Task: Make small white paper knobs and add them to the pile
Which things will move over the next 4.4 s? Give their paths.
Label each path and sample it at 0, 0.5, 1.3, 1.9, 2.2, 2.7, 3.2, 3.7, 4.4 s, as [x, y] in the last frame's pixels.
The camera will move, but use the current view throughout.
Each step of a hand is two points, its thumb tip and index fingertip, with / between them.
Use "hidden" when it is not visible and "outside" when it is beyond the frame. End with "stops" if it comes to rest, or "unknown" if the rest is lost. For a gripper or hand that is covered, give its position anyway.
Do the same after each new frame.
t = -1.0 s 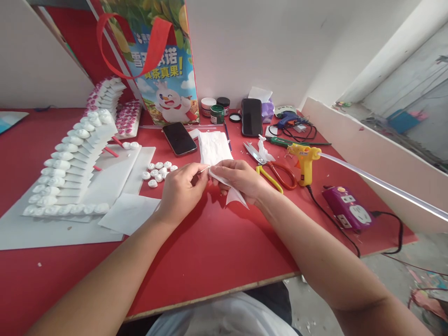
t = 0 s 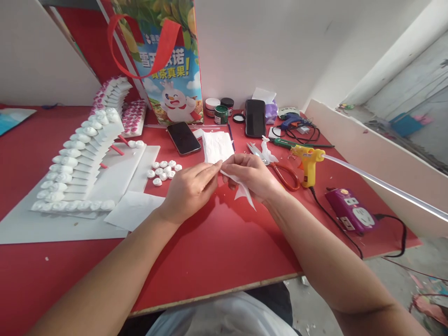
white tissue paper piece: [239, 188] [236, 187] [236, 190] [235, 190] [233, 190] [233, 187] [238, 185] [230, 192] [229, 193]
left hand: [217, 174]/[226, 165] [216, 166]/[220, 175] [215, 168]/[217, 169] [218, 168]/[223, 165] [218, 169]/[221, 169] [214, 165]/[217, 165] [214, 165]/[215, 163] [217, 165]/[220, 166] [215, 165]/[218, 166]
right hand: [220, 169]/[226, 172] [219, 168]/[221, 175] [217, 170]/[223, 172] [217, 167]/[221, 172] [214, 169]/[218, 174] [219, 157]/[215, 166] [215, 168]/[219, 166] [216, 167]/[221, 172] [217, 167]/[221, 172]

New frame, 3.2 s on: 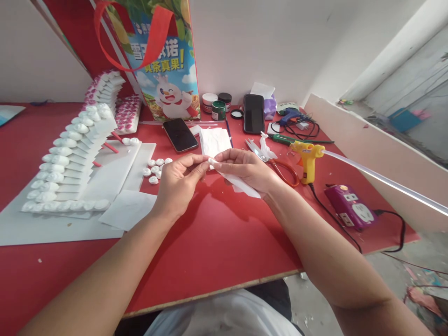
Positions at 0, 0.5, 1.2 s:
white tissue paper piece: [237, 182] [228, 190] [227, 190]

